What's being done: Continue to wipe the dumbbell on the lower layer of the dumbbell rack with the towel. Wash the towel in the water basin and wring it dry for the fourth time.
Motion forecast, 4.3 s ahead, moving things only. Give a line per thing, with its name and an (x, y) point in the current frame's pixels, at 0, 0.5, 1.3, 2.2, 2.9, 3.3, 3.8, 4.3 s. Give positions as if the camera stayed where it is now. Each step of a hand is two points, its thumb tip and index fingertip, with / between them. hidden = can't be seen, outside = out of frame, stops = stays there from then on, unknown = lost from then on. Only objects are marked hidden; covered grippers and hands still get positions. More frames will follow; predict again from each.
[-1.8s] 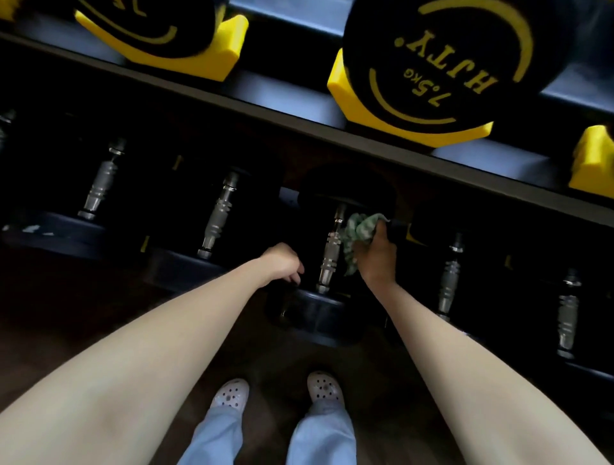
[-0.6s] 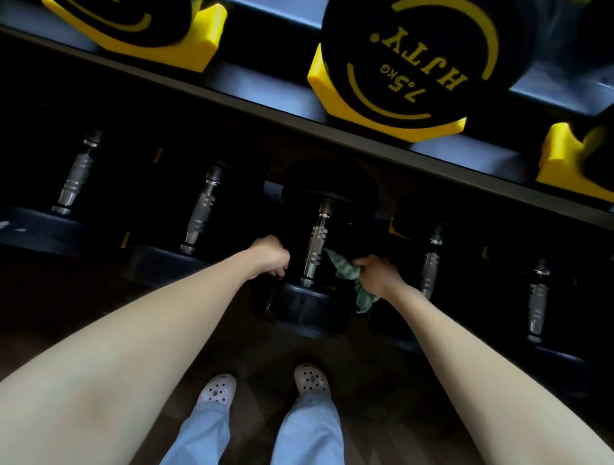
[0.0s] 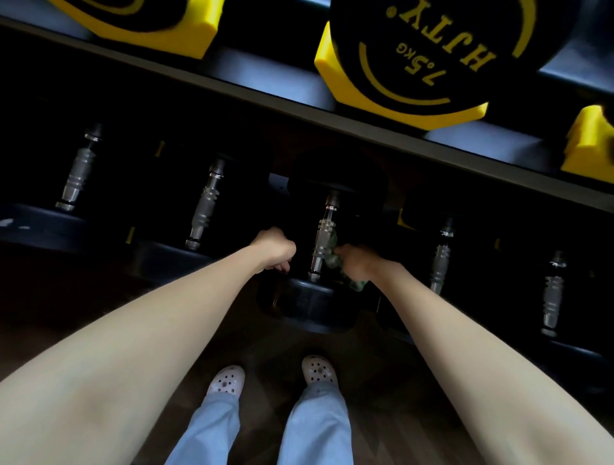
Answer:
green and white patterned towel: (338, 261) (323, 233) (301, 262) hidden hidden hidden hidden outside
left hand: (284, 250)/(288, 259) (269, 246)/(274, 246) (268, 249)/(282, 250) unknown
right hand: (351, 260)/(334, 246) (332, 246)/(316, 220) (313, 274)/(286, 255) unknown

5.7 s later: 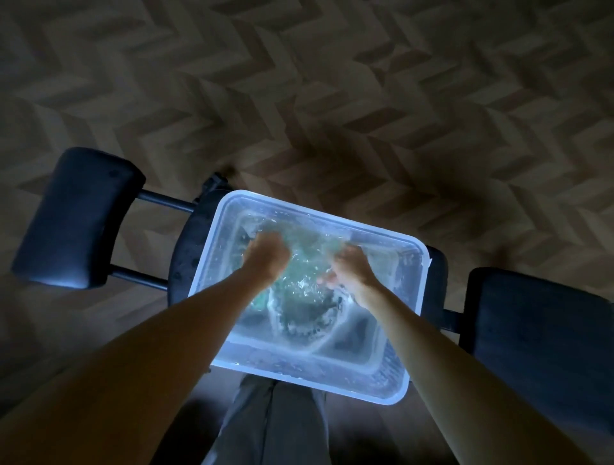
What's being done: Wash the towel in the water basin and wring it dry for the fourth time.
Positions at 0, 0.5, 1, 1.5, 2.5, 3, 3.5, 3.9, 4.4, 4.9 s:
green and white patterned towel: (303, 264) (298, 263) (303, 262) (299, 273) (306, 288) (306, 292) (316, 272) (300, 277) (307, 283) (310, 287)
left hand: (275, 241)/(272, 239) (284, 240)/(283, 226) (267, 229)/(269, 219) (278, 237)/(278, 232) (285, 277)/(290, 277) (299, 258)/(300, 253) (282, 280)/(300, 261) (297, 238)/(304, 255) (295, 231)/(304, 248) (291, 242)/(295, 257)
right hand: (332, 256)/(323, 256) (319, 265)/(315, 261) (341, 251)/(337, 256) (343, 246)/(337, 252) (321, 298)/(323, 294) (314, 273)/(328, 270) (346, 259)/(322, 228) (304, 248)/(289, 261) (305, 244)/(295, 254) (311, 258)/(301, 268)

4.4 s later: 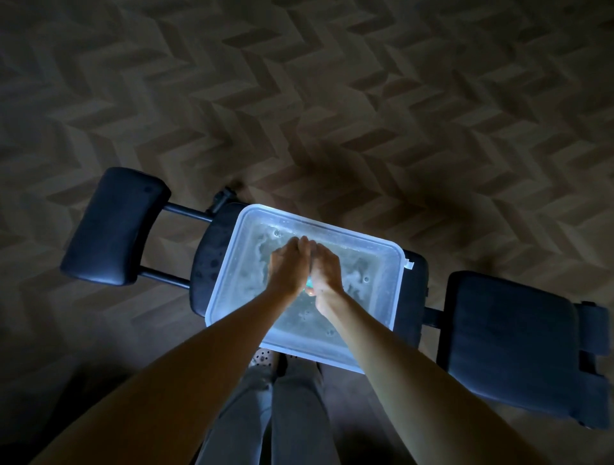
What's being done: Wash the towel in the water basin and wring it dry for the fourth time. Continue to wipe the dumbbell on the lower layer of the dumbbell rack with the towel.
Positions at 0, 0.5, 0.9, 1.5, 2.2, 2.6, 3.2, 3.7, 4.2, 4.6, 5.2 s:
green and white patterned towel: (308, 276) (310, 280) (313, 275) (313, 280) (406, 264) hidden hidden hidden outside outside outside
left hand: (299, 235)/(305, 250) (295, 244)/(298, 257) (294, 242)/(293, 246) (304, 246)/(308, 262) (403, 226)/(410, 231) unknown
right hand: (307, 245)/(298, 253) (311, 258)/(303, 264) (311, 251)/(304, 255) (317, 261)/(322, 262) (426, 241)/(418, 239) unknown

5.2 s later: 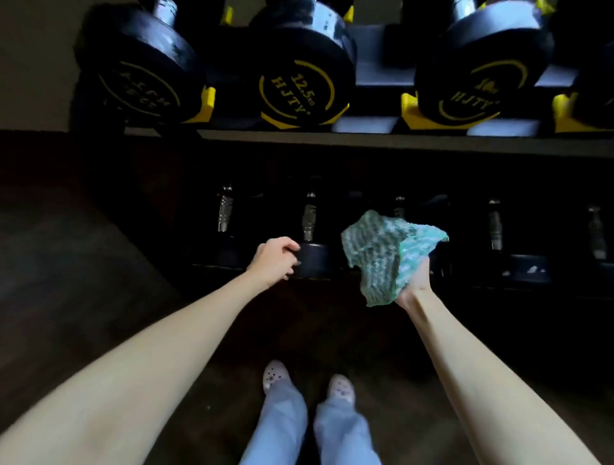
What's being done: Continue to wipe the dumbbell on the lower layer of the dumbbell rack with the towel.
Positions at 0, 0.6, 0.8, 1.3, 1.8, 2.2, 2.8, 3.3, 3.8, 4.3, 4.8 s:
green and white patterned towel: (389, 254) (354, 272) (350, 272) (299, 252) (272, 261) (296, 317) (347, 312) (431, 320) (439, 293) (443, 269) (414, 261)
left hand: (288, 260)/(299, 252) (266, 244)/(271, 240) (263, 245)/(272, 243) (253, 247)/(257, 240) (227, 246)/(232, 234) (237, 244)/(244, 237) (326, 309)/(333, 305) (390, 296)/(401, 296) (409, 292)/(415, 292) (405, 297)/(408, 299) (365, 275)/(369, 278)
right hand: (409, 239)/(383, 241) (355, 261)/(342, 259) (347, 266)/(341, 260) (277, 259)/(279, 264) (252, 267)/(270, 278) (288, 303)/(302, 316) (344, 307)/(356, 304) (467, 326)/(465, 319) (461, 298)/(460, 291) (449, 260)/(447, 248) (404, 271)/(395, 245)

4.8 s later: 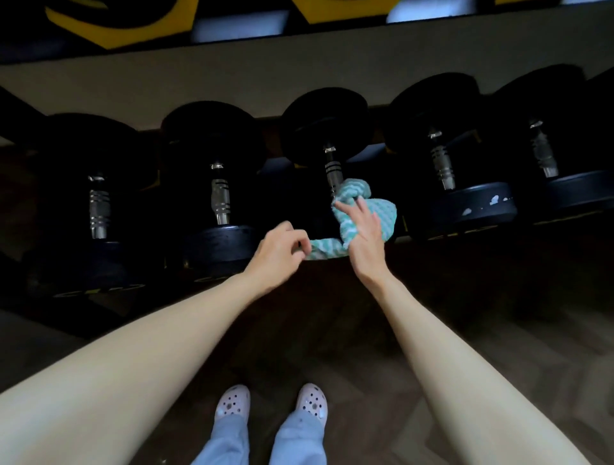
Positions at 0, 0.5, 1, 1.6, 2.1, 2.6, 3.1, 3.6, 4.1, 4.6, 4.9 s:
green and white patterned towel: (359, 219) (296, 274) (335, 250) (512, 215) (603, 214) (524, 189) (452, 207) (499, 265) (537, 219) (569, 176) (578, 147)
left hand: (302, 251)/(307, 253) (257, 252)/(269, 260) (267, 219)/(290, 219) (506, 196)/(484, 201) (484, 179)/(474, 176) (425, 221)/(410, 197) (405, 215)/(387, 195) (426, 212)/(419, 201) (507, 177)/(513, 190) (569, 186)/(582, 190) (553, 136)/(568, 140)
right hand: (349, 233)/(333, 204) (311, 266)/(294, 262) (382, 242)/(346, 227) (539, 207)/(493, 199) outside/(601, 200) (513, 181)/(497, 173) (450, 220)/(433, 236) (498, 231)/(501, 240) (569, 204)/(529, 206) (579, 151)/(537, 166) (574, 148)/(560, 142)

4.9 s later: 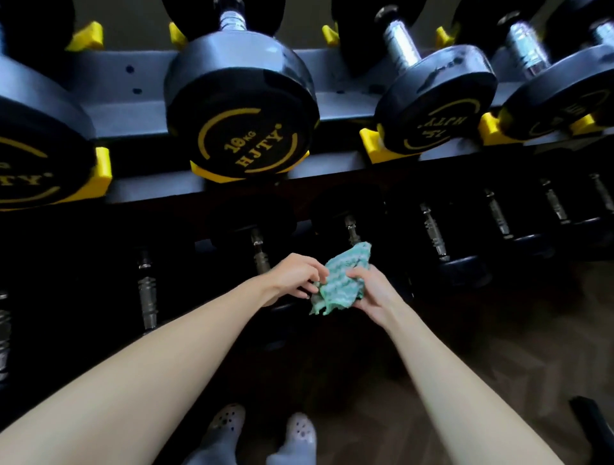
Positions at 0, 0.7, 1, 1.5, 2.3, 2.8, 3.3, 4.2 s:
green and white patterned towel: (342, 279) (358, 231) (358, 253) (399, 246) (403, 292) (412, 294) (402, 296) (402, 262)
left hand: (311, 277)/(329, 276) (333, 284)/(349, 284) (340, 283)/(350, 285) (354, 276)/(360, 277) (377, 269)/(373, 273) (379, 273)/(378, 274) (348, 284)/(351, 269) (379, 260)/(391, 250)
right hand: (344, 276)/(340, 265) (366, 234)/(362, 218) (378, 253)/(354, 250) (418, 249)/(394, 238) (411, 300)/(396, 288) (425, 302)/(408, 286) (419, 307)/(402, 287) (394, 261)/(378, 255)

